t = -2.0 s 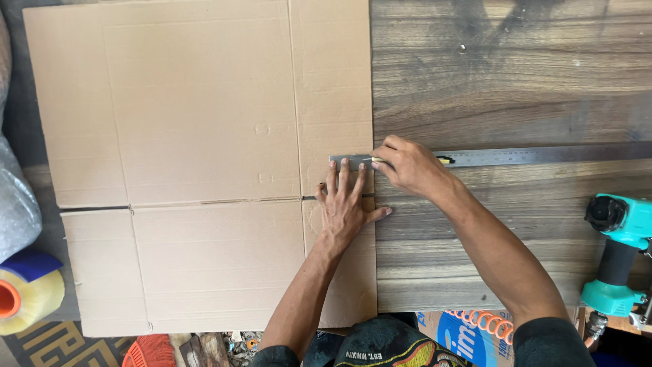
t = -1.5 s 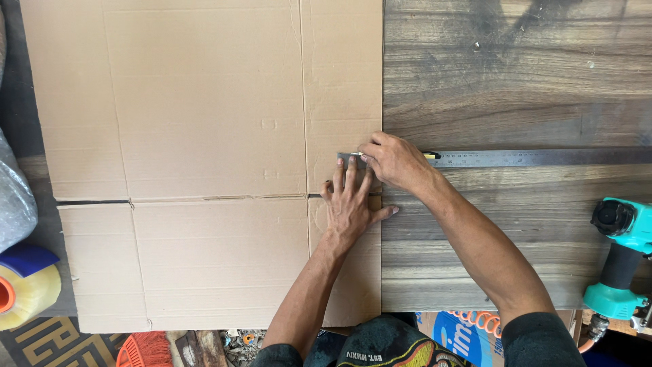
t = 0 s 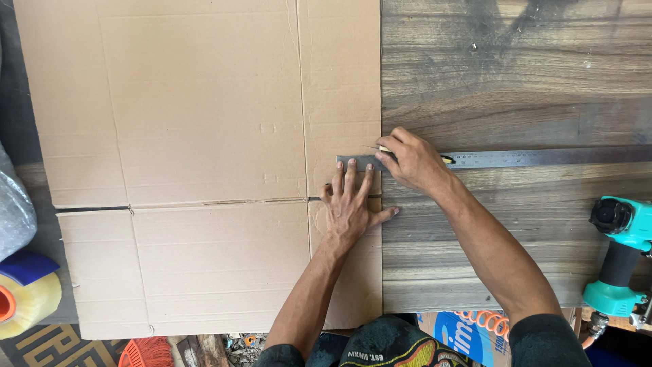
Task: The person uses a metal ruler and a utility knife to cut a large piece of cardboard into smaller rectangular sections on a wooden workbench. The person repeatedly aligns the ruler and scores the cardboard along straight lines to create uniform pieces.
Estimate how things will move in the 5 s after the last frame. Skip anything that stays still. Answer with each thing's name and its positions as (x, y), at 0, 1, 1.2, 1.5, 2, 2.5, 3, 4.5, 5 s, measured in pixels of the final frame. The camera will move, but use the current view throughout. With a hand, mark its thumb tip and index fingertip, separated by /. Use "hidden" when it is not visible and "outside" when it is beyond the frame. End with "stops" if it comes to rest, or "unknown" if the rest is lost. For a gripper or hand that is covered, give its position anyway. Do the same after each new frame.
flattened cardboard box: (210, 161) (210, 161) (210, 161) (210, 161) (210, 161) (217, 164) (208, 178) (248, 203) (287, 216)
long metal ruler: (514, 158) (614, 212) (650, 222) outside outside (646, 260) stops
yellow utility knife: (416, 155) (452, 177) (476, 180) (483, 195) (478, 195) (392, 179) (375, 192) (517, 178) (611, 112)
left hand: (396, 210)/(370, 168) (386, 215)/(370, 204) (388, 209)/(373, 201) (415, 228)/(409, 216) (432, 235)/(415, 207) (382, 254)/(357, 245) (370, 269)/(354, 245) (449, 326)/(445, 297) (493, 254)/(508, 226)
right hand: (378, 153)/(376, 145) (406, 188)/(418, 181) (426, 182)/(442, 177) (439, 192)/(453, 190) (436, 204)/(446, 195) (370, 178)/(373, 175) (349, 189)/(354, 186) (474, 186)/(469, 181) (571, 105)/(570, 98)

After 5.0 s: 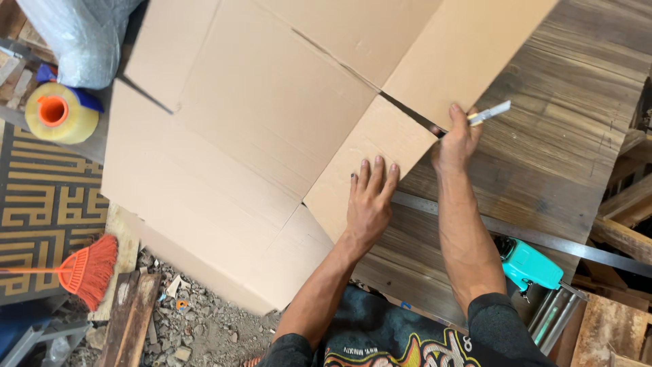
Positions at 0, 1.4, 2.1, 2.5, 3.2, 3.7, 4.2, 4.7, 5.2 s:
flattened cardboard box: (270, 127) (271, 144) stops
long metal ruler: (525, 234) (589, 242) (589, 238) (587, 236) (611, 235) (651, 232) (521, 170) (414, 127) (407, 122)
yellow utility knife: (477, 118) (483, 217) (496, 213) (513, 209) (575, 217) (584, 207) (434, 171) (373, 156) (373, 157)
left hand: (384, 187)/(397, 166) (422, 216)/(416, 198) (424, 214)/(421, 197) (422, 213)/(419, 195) (432, 208)/(417, 195) (417, 193)/(392, 190) (319, 197)/(298, 204) (336, 268)/(296, 217) (336, 262)/(303, 216)
right hand: (455, 106)/(457, 104) (454, 221)/(464, 207) (457, 213)/(469, 209) (464, 208)/(485, 215) (511, 218)/(545, 228) (513, 206)/(547, 215) (388, 191)/(413, 180) (348, 185)/(359, 164) (346, 176)/(352, 156)

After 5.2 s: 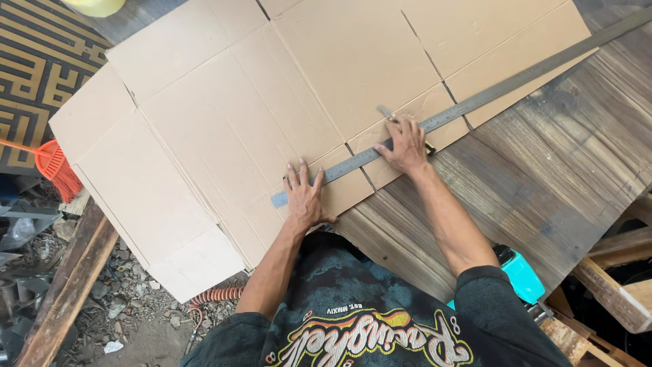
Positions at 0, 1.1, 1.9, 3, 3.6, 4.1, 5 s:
flattened cardboard box: (295, 102) (295, 102) (295, 102) (309, 91) (308, 102) (305, 106) (353, 110)
long metal ruler: (464, 107) (485, 105) (470, 111) (482, 109) (489, 118) (474, 123) (505, 132)
yellow utility knife: (407, 133) (454, 130) (443, 133) (442, 155) (444, 167) (436, 166) (475, 189)
left hand: (341, 224)/(320, 170) (347, 222)/(349, 169) (347, 217)/(348, 167) (346, 216)/(355, 171) (348, 227)/(365, 182) (361, 205)/(358, 188) (390, 223)/(381, 182)
right hand: (374, 143)/(386, 125) (409, 144)/(422, 127) (442, 139)/(472, 127) (460, 131)/(471, 131) (477, 149)/(491, 143) (470, 157)/(486, 148) (515, 189)/(533, 189)

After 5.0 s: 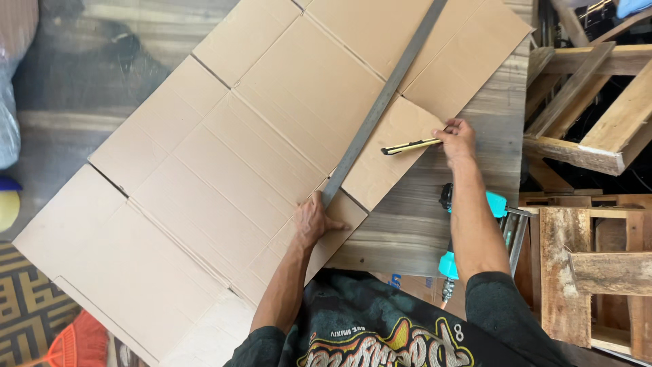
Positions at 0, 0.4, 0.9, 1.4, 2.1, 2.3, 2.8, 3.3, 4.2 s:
long metal ruler: (384, 98) (384, 83) (384, 83) (400, 95) (405, 108) (401, 112) (385, 120) (360, 126) (322, 113)
yellow utility knife: (414, 146) (412, 132) (421, 127) (385, 173) (388, 181) (389, 183) (391, 188) stops
left hand: (348, 229)/(320, 200) (341, 209)/(316, 179) (330, 194)/(311, 187) (346, 189)/(334, 183) (349, 209)/(333, 184) (350, 226)/(324, 193) (338, 226)/(302, 202) (321, 235)/(281, 214) (290, 236)/(250, 226)
right hand: (432, 131)/(447, 121) (431, 119)/(447, 112) (438, 111)/(464, 107) (375, 124)/(378, 128) (345, 184)/(345, 151) (347, 191)/(340, 165) (331, 195)/(323, 163) (308, 210)/(299, 186) (266, 220)/(272, 200)

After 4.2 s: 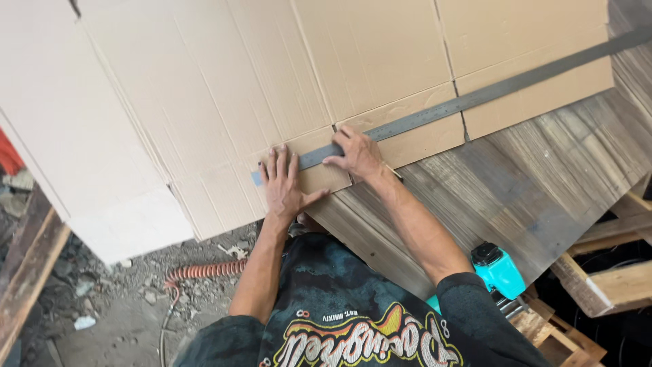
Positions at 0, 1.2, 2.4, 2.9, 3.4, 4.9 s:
long metal ruler: (458, 104) (478, 102) stops
left hand: (329, 191)/(295, 154) (379, 184)/(355, 154) stops
right hand: (320, 163)/(334, 145) (388, 143)/(400, 126) (388, 144)/(400, 126) (388, 143)/(400, 126) (389, 143)/(400, 126) (391, 144)/(403, 117)

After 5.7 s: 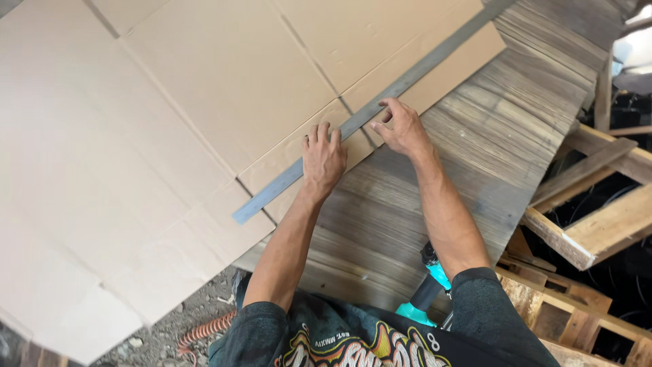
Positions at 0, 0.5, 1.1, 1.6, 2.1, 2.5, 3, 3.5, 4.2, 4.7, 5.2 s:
long metal ruler: (382, 100) (404, 79) (408, 76) (405, 82) (405, 86) (404, 86) (403, 87) stops
left hand: (342, 147)/(336, 133) (386, 111)/(382, 91) (384, 105)/(378, 91) (387, 106)/(381, 96) (389, 106)/(382, 100) (388, 106)/(381, 100) (387, 106)/(380, 101) (387, 105)/(380, 100) (386, 106)/(379, 100) (386, 106)/(378, 101) (388, 127)/(374, 111)
right hand: (374, 126)/(379, 104) (424, 97)/(437, 79) (396, 94)/(397, 67) (395, 98)/(399, 76) (396, 99)/(402, 78) (394, 96)/(402, 77) (395, 97)/(401, 77) (395, 92)/(401, 75) (394, 98)/(401, 78) stops

